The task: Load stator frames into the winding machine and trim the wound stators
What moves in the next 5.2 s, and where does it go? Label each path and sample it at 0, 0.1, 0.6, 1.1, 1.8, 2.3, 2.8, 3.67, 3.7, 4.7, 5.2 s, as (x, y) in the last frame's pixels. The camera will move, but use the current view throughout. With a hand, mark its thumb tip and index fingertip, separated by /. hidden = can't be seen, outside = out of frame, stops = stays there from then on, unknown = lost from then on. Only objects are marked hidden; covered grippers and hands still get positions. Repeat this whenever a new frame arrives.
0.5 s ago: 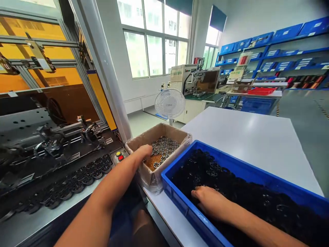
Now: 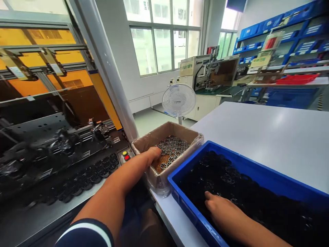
silver metal stator core: hidden hidden (155, 208) outside outside (174, 246) (160, 238) (162, 242) (164, 245) outside outside
black plastic stator end cap: hidden hidden hidden outside outside outside outside (156, 241) (158, 244) outside outside
black plastic stator end cap: hidden hidden hidden hidden hidden hidden hidden (190, 219) (190, 233) outside outside
right hand: (220, 210)/(209, 211) (219, 210)/(210, 212) (205, 197)/(199, 192) outside outside outside/(184, 224) (211, 196)/(210, 189) (199, 223)/(192, 223) (197, 238)/(188, 237) outside outside

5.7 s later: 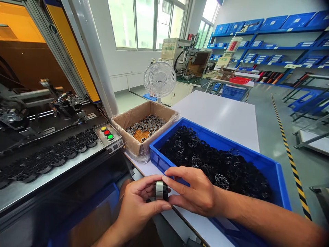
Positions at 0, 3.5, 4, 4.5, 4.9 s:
silver metal stator core: hidden hidden hidden (161, 167) (171, 176)
black plastic stator end cap: hidden hidden hidden (181, 164) (179, 178)
right hand: (172, 203)/(166, 182) (189, 158)/(193, 162) (186, 153)/(186, 151) (182, 169)/(181, 165) (181, 177)/(178, 174)

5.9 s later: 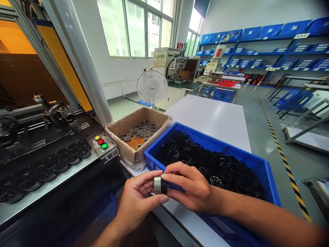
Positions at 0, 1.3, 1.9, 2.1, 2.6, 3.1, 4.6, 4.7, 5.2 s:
silver metal stator core: (158, 185) (156, 185) (154, 185) (142, 176) (147, 186) (146, 190) (154, 196) stops
black plastic stator end cap: (164, 186) (160, 189) (146, 182) (142, 180) (143, 187) (142, 191) (150, 196) stops
black plastic stator end cap: hidden hidden hidden hidden hidden (165, 180) (161, 196) stops
left hand: (168, 199)/(163, 173) (163, 193)/(161, 174) (158, 189)/(159, 175) (147, 177)/(146, 169) (150, 194)/(149, 177) (156, 204)/(150, 178) (164, 211)/(159, 184) stops
right hand: (169, 191)/(163, 180) (164, 190)/(158, 177) (168, 162)/(165, 156) (182, 147)/(182, 146) (179, 153)/(182, 152) (167, 175)/(162, 171) (165, 207)/(160, 189) (166, 210)/(160, 189) (166, 207)/(161, 192)

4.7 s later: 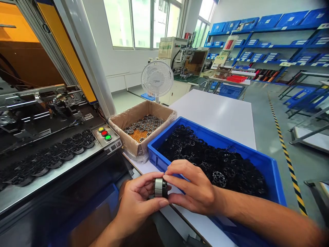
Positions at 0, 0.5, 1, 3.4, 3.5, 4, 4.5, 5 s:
left hand: (168, 203)/(163, 177) (170, 201)/(165, 176) (169, 204)/(166, 178) (18, 184)/(7, 182) (28, 175)/(11, 169) (144, 127)/(143, 123) (147, 130)/(146, 128) (146, 160)/(148, 147)

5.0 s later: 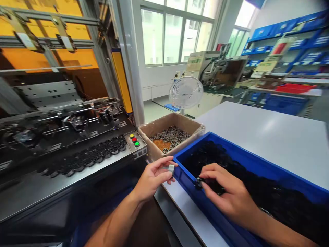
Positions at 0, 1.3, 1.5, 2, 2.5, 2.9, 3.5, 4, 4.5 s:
silver metal stator core: (171, 169) (186, 203) (186, 203) (186, 203) (185, 200) (173, 184) (180, 201) (185, 208) (186, 210)
black plastic stator end cap: (199, 183) (193, 206) (193, 206) (194, 207) (190, 205) (173, 189) (175, 200) (180, 207) (181, 209)
black plastic stator end cap: hidden hidden hidden hidden hidden hidden (192, 204) (193, 211) (194, 214)
left hand: (174, 171)/(175, 159) (197, 222)/(191, 193) (197, 223)/(191, 193) (196, 223)/(191, 193) (187, 207)/(193, 191) (177, 189)/(176, 176) (190, 218)/(186, 190) (198, 229)/(191, 195) (198, 233)/(192, 198)
right hand: (205, 182)/(202, 180) (199, 213)/(195, 198) (198, 214)/(194, 198) (199, 217)/(194, 199) (203, 215)/(198, 181) (207, 173)/(209, 170) (198, 213)/(193, 195) (198, 217)/(195, 204) (201, 234)/(195, 204)

